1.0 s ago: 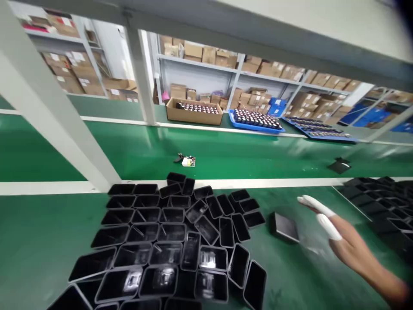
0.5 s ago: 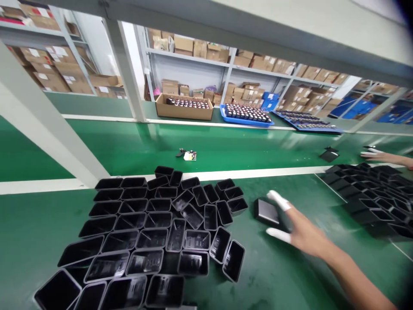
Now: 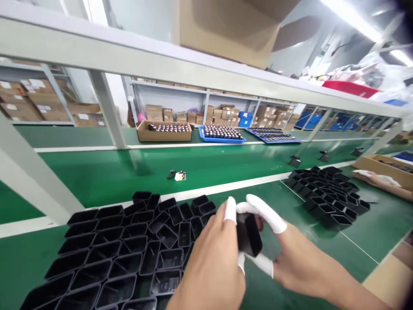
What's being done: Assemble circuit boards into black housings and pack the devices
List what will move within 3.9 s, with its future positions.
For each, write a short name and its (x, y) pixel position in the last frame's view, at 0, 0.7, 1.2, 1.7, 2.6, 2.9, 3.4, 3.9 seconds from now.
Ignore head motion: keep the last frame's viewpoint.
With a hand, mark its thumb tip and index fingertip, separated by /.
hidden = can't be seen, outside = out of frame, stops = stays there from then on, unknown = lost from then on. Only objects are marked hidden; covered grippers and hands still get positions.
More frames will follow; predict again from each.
black charger housing: (248, 234) (229, 247) (222, 240) (215, 233) (202, 223) (199, 224) stops
green circuit board with wired black cover: (178, 176) (178, 176) (200, 169) (217, 171) (216, 189) (192, 197) hidden (190, 211)
left hand: (231, 259)/(240, 205) (218, 261)/(225, 220) unknown
right hand: (254, 245)/(246, 199) (225, 201)/(220, 198) (198, 177)/(198, 170) (215, 167)/(213, 166) (243, 225)/(251, 167) (232, 239)/(248, 183) (234, 239)/(245, 190) (230, 227)/(226, 194)

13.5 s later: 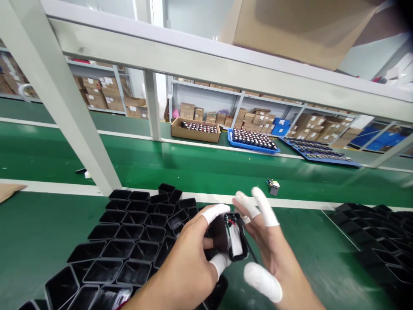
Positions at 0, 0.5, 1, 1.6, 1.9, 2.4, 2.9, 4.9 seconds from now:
black charger housing: (229, 236) (243, 256) (255, 265) (253, 266) (255, 268) (265, 225) (265, 225) hidden
green circuit board with wired black cover: (235, 237) (255, 254) (269, 267) hidden hidden hidden hidden hidden
left hand: (228, 259)/(233, 213) (236, 276)/(244, 224) (250, 283)/(254, 234) (245, 280)/(250, 233) (247, 279)/(252, 237) (247, 308)/(245, 258) (252, 296)/(245, 282) unknown
right hand: (238, 268)/(247, 206) (253, 256)/(244, 243) (270, 263)/(253, 240) (264, 261)/(250, 249) (259, 259)/(245, 252) (271, 229)/(277, 219) (269, 229)/(272, 221) unknown

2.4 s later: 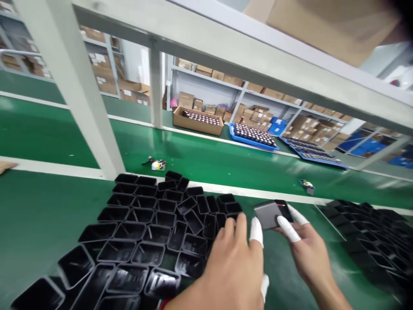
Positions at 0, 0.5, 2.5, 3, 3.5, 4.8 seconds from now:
black charger housing: (270, 214) (266, 215) hidden hidden (344, 177) (344, 177)
black charger housing: hidden hidden hidden hidden (233, 251) (248, 217)
green circuit board with wired black cover: (157, 164) (157, 164) hidden hidden (264, 188) (255, 224)
left hand: (257, 284)/(253, 243) (259, 275)/(251, 264) unknown

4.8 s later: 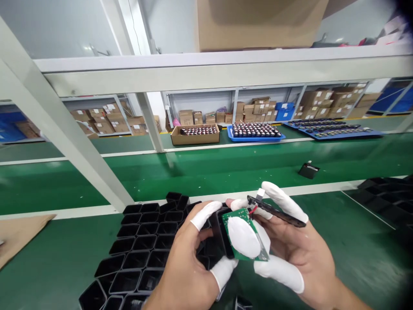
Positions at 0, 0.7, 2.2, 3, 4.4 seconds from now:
black charger housing: (221, 232) (221, 234) (226, 230) (225, 230) (232, 216)
green circuit board with wired black cover: (245, 235) (239, 236) (233, 229) (236, 226) hidden
left hand: (232, 253)/(227, 206) (230, 253)/(232, 207) (233, 247)/(226, 205) (230, 243)/(228, 208) (214, 224)/(226, 210)
right hand: (259, 267)/(267, 192) (256, 270)/(269, 203) (227, 235)/(222, 203) (225, 222)/(214, 215) (234, 203)/(232, 213)

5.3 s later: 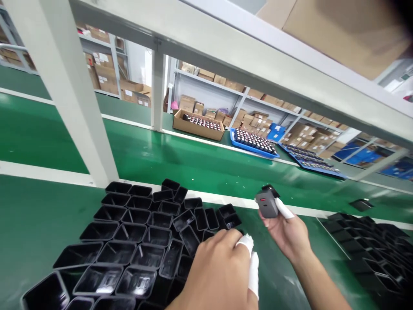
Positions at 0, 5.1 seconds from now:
black charger housing: (267, 203) (408, 244)
left hand: (242, 277)/(251, 255) outside
right hand: (273, 199)/(266, 203) outside

